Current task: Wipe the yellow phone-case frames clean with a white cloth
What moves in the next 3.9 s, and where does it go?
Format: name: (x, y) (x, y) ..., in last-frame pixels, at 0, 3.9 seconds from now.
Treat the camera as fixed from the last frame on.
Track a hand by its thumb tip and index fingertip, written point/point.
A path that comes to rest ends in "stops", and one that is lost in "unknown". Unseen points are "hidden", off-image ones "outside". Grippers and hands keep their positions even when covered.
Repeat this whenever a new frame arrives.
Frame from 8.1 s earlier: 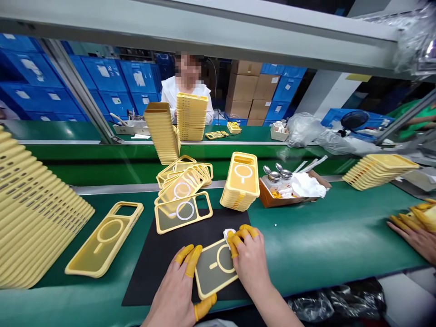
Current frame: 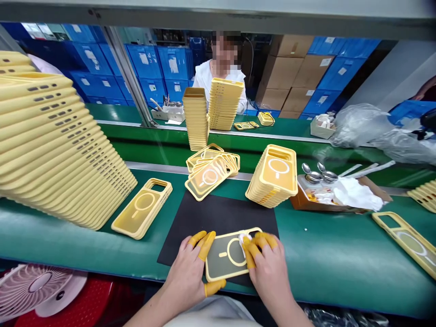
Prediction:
white cloth: (244, 240) (331, 177)
yellow phone case with ring: (235, 253) (141, 202)
yellow phone case with ring: (206, 179) (245, 254)
left hand: (222, 280)/(216, 235) (236, 281)/(245, 240)
right hand: (254, 252)/(247, 245) (340, 182)/(335, 183)

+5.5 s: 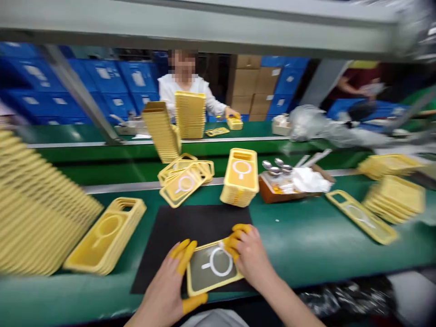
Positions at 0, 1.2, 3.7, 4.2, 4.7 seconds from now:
white cloth: (223, 245) (261, 230) hidden (243, 231) (189, 262)
yellow phone case with ring: (218, 264) (215, 253) (100, 234) stops
yellow phone case with ring: (183, 185) (183, 185) (183, 185) (188, 203) (213, 258)
left hand: (200, 292)/(194, 249) (193, 254)/(199, 249) (134, 229)/(115, 214) (193, 220)/(186, 201) (197, 298)/(184, 245)
right hand: (221, 247)/(216, 252) (265, 231)/(261, 224) unknown

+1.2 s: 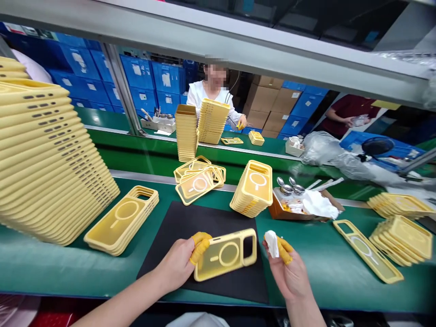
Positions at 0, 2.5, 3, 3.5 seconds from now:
white cloth: (271, 243) hidden (250, 241) (199, 257)
yellow phone case with ring: (226, 254) (126, 213) stops
yellow phone case with ring: (198, 186) (198, 186) (203, 202) (222, 259)
left hand: (205, 250)/(209, 247) (154, 214)/(139, 198) (206, 219)/(201, 200) (200, 294)/(197, 240)

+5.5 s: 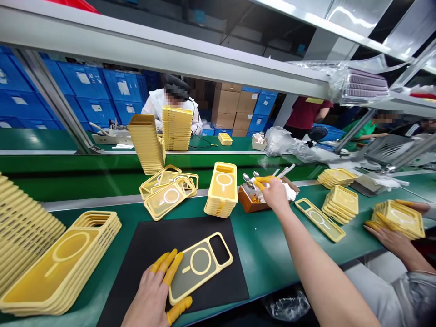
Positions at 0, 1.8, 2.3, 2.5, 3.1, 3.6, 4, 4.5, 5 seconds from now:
white cloth: (256, 183) hidden hidden hidden (223, 251) (202, 290) (211, 269) (233, 247) (196, 254)
yellow phone case with ring: (199, 264) (63, 252) (59, 257) stops
yellow phone case with ring: (169, 198) (169, 198) (169, 198) (168, 200) (202, 283) (195, 289) (194, 288) (193, 270) (191, 269)
left hand: (184, 296)/(182, 259) (64, 275)/(5, 256) (109, 259)/(85, 235) (170, 227)/(161, 202) outside/(186, 263) outside/(169, 268) outside/(171, 269) (176, 284)/(174, 256) (185, 314)/(165, 259)

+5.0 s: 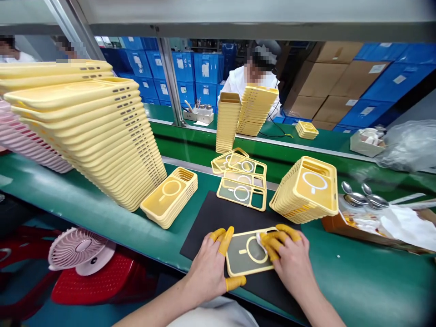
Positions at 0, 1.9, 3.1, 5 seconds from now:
white cloth: (261, 240) hidden (263, 264) (294, 257)
yellow phone case with ring: (255, 251) (166, 190) stops
yellow phone case with ring: (241, 193) (239, 208) (254, 266) (255, 244)
left hand: (243, 283)/(235, 230) (231, 207)/(233, 202) (232, 294)/(231, 240) (249, 275)/(247, 228)

